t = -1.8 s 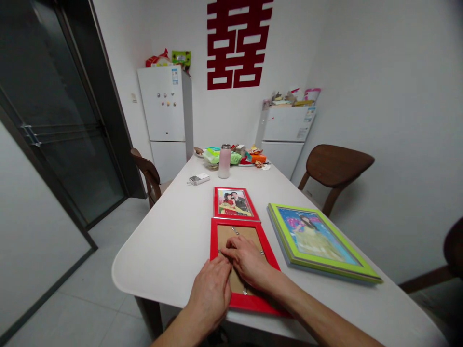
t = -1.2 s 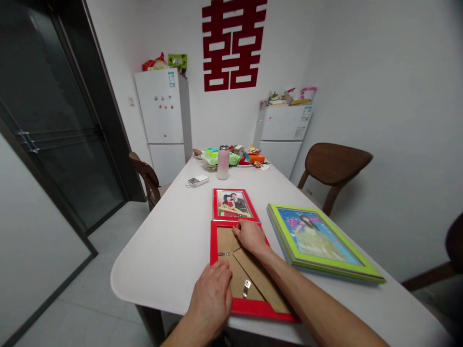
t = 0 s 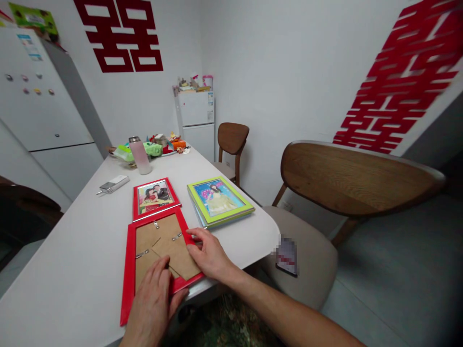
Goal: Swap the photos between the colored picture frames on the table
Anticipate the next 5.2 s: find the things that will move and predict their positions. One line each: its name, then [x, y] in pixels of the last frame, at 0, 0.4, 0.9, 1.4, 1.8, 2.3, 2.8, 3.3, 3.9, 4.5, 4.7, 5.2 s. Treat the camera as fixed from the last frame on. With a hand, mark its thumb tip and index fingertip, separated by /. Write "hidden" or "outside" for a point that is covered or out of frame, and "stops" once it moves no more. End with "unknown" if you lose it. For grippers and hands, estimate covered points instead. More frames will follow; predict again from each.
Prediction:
red frame with purple wedding photo: [159, 254] [149, 238] [214, 195] [219, 196] stops
red frame for red-dress couple photo: [154, 197] [154, 197] [154, 197] [154, 197] [154, 203] [163, 250] [135, 243] [149, 252] [155, 254] [154, 255] [149, 256] [150, 256]
photo of couple in red dress and dark suit: [154, 197] [154, 197] [154, 197] [154, 197] [154, 202] [163, 248] hidden hidden hidden hidden hidden hidden
left hand: [183, 286]/[173, 283] [143, 253]/[146, 246] [200, 214]/[194, 207] [201, 220]/[196, 209] [157, 225]/[155, 215] [183, 317]/[172, 274] [122, 281]/[105, 256] [126, 299]/[109, 274] [129, 296]/[119, 270] [126, 285]/[121, 259] stops
right hand: [191, 245]/[185, 232] [169, 245]/[165, 238] [229, 189]/[227, 181] [235, 190]/[232, 185] [184, 234]/[177, 222] [184, 242]/[179, 226] [162, 241]/[159, 225] [159, 267]/[155, 255] [168, 249]/[164, 244] [161, 259]/[153, 259] [150, 282]/[143, 287] [127, 258]/[132, 262]

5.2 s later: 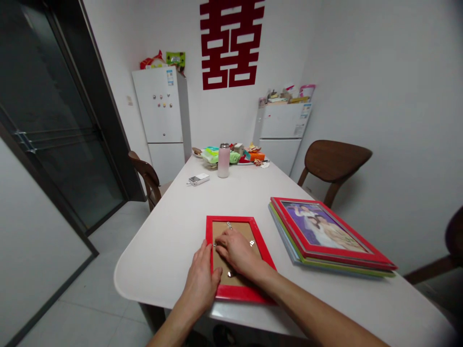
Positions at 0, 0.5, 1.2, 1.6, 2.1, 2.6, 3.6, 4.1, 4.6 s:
red frame for red-dress couple photo: [237, 254] [243, 257] [243, 256] [251, 259] [243, 256] [250, 255] [245, 259] stops
brown backing board with stand: [236, 254] [240, 256] [245, 255] [224, 247] [185, 253] [173, 259] stops
photo of couple in red dress and dark suit: hidden hidden hidden [248, 230] [248, 230] [246, 247] [206, 252] [205, 254] [209, 247]
left hand: [217, 268]/[213, 244] [219, 269]/[215, 243] [221, 266]/[213, 242] [204, 242]/[206, 242] [170, 250]/[166, 242] [246, 275]/[231, 236] [184, 268]/[183, 247] [187, 272]/[185, 247] [212, 279]/[218, 246]
right hand: [219, 245]/[219, 249] [234, 226]/[233, 228] [251, 264]/[246, 249] [241, 254]/[237, 237] [267, 249]/[265, 234] [262, 240]/[267, 220] [265, 248]/[262, 239] [231, 244]/[230, 231] [220, 234]/[215, 231]

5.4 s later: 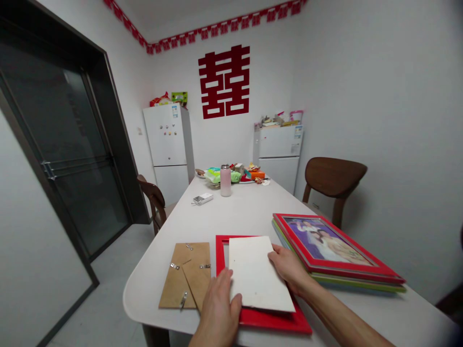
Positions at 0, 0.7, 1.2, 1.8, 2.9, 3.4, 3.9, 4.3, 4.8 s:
brown backing board with stand: [188, 274] [188, 274] [189, 274] [210, 257] [250, 269] [250, 268] [245, 266] [245, 266] [244, 270]
left hand: [235, 295]/[231, 270] [241, 303]/[240, 280] [181, 307]/[174, 279] [210, 296]/[202, 263] [256, 319]/[244, 306] [258, 325]/[243, 306] [257, 328]/[243, 307] stops
right hand: [268, 257]/[257, 245] [259, 257]/[262, 257] [207, 297]/[208, 272] [234, 291]/[225, 265] [268, 264]/[263, 265] [269, 266]/[260, 266] [263, 295]/[248, 290] [262, 308]/[248, 308] [234, 267]/[229, 268]

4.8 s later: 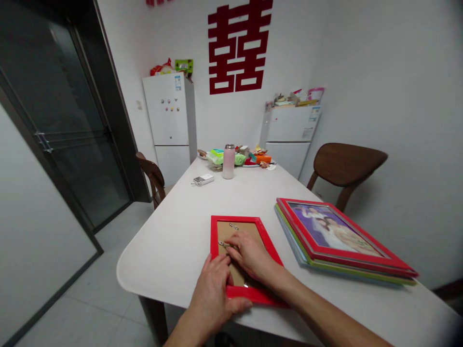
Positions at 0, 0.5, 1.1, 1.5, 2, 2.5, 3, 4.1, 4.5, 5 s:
red frame with purple wedding photo: [336, 232] [336, 232] [336, 232] [336, 232] [336, 232] [336, 232] [348, 250] [250, 217] [249, 201] [249, 201]
red frame for red-dress couple photo: [244, 255] [243, 256] [244, 257] [247, 257] [255, 226] [328, 210] [341, 223] [248, 197] [271, 202] [271, 202]
brown backing board with stand: [242, 254] [241, 256] [243, 257] [246, 256] [249, 218] hidden hidden hidden hidden hidden
photo of couple in red dress and dark suit: hidden hidden hidden hidden hidden [332, 210] [345, 222] [248, 196] [251, 196] [258, 195]
lime green picture frame: [358, 274] [358, 274] [358, 274] [358, 274] [358, 274] [358, 274] [364, 268] [250, 223] [255, 225] [255, 225]
pale blue picture frame: [292, 242] [292, 242] [292, 242] [292, 242] [292, 242] [292, 242] [292, 220] [248, 227] [222, 217] [222, 217]
left hand: [250, 310]/[238, 287] [251, 311]/[237, 288] [252, 310]/[237, 288] [253, 317]/[240, 286] [256, 268]/[250, 270] [303, 218]/[292, 208] [326, 248]/[315, 229] [221, 209]/[214, 199] [288, 185]/[252, 144] [226, 163]/[247, 192]
right hand: [230, 248]/[224, 249] [225, 242]/[225, 249] [235, 222]/[236, 224] [241, 219]/[240, 222] [262, 246]/[245, 245] [356, 212]/[346, 201] [373, 226]/[357, 220] [273, 197]/[278, 187] [287, 185]/[300, 141] [285, 171]/[279, 200]

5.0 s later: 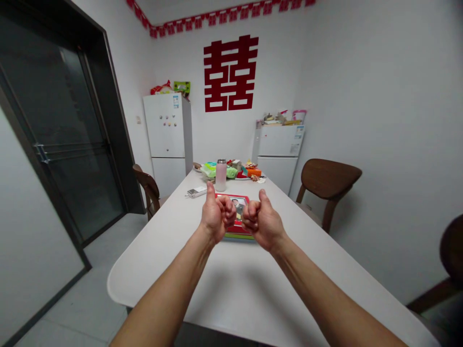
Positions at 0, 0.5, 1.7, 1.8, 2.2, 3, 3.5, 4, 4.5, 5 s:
red frame for red-dress couple photo: [237, 211] [233, 209] [246, 288] [246, 287] [245, 287] [244, 285] [243, 284] [243, 287] [248, 290] [248, 288]
left hand: [212, 181]/[228, 206] [225, 224]/[228, 237] [264, 338]/[274, 311] [268, 341]/[274, 314] [273, 346]/[275, 321] [228, 316]/[223, 280] [228, 313]/[225, 281] [226, 315]/[217, 276] [229, 317]/[218, 277] [232, 316]/[222, 277]
right hand: [260, 189]/[256, 213] [234, 230]/[232, 222] [267, 267]/[262, 244] [268, 270]/[261, 248] [271, 281]/[261, 260] [257, 303]/[246, 291] [241, 313]/[238, 315] [221, 271]/[221, 276] [235, 254]/[235, 257] [239, 251]/[234, 248]

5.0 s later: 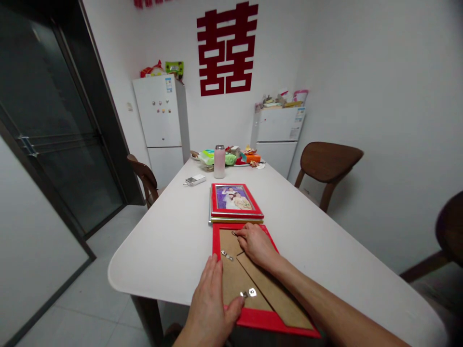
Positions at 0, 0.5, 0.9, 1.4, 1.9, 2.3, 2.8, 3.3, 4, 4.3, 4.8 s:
red frame for red-dress couple photo: [250, 271] [251, 270] [253, 275] [252, 271] [258, 270] [267, 278] [263, 270] [264, 274] stops
brown backing board with stand: [249, 270] [250, 270] [233, 258] [187, 261] [194, 263] [176, 257] stops
photo of couple in red dress and dark suit: hidden hidden [259, 237] [259, 237] [259, 271] [264, 268] [212, 259] [216, 265] [217, 267] [215, 266] [221, 252]
left hand: [235, 299]/[224, 262] [234, 293]/[222, 260] [214, 255]/[215, 249] [174, 254]/[175, 254] [189, 258]/[184, 238] [311, 325]/[288, 256] [193, 269]/[187, 245] [194, 279]/[193, 264] [205, 286]/[204, 266] [218, 304]/[224, 278] [217, 290]/[231, 254]
right hand: [240, 236]/[235, 233] [262, 281]/[253, 261] [247, 268]/[240, 249] [274, 257]/[272, 243] [282, 254]/[279, 231] [280, 247]/[281, 225] [283, 249]/[278, 237] [285, 252]/[282, 243] [244, 258]/[237, 251] [234, 257]/[232, 262] [238, 237]/[239, 244]

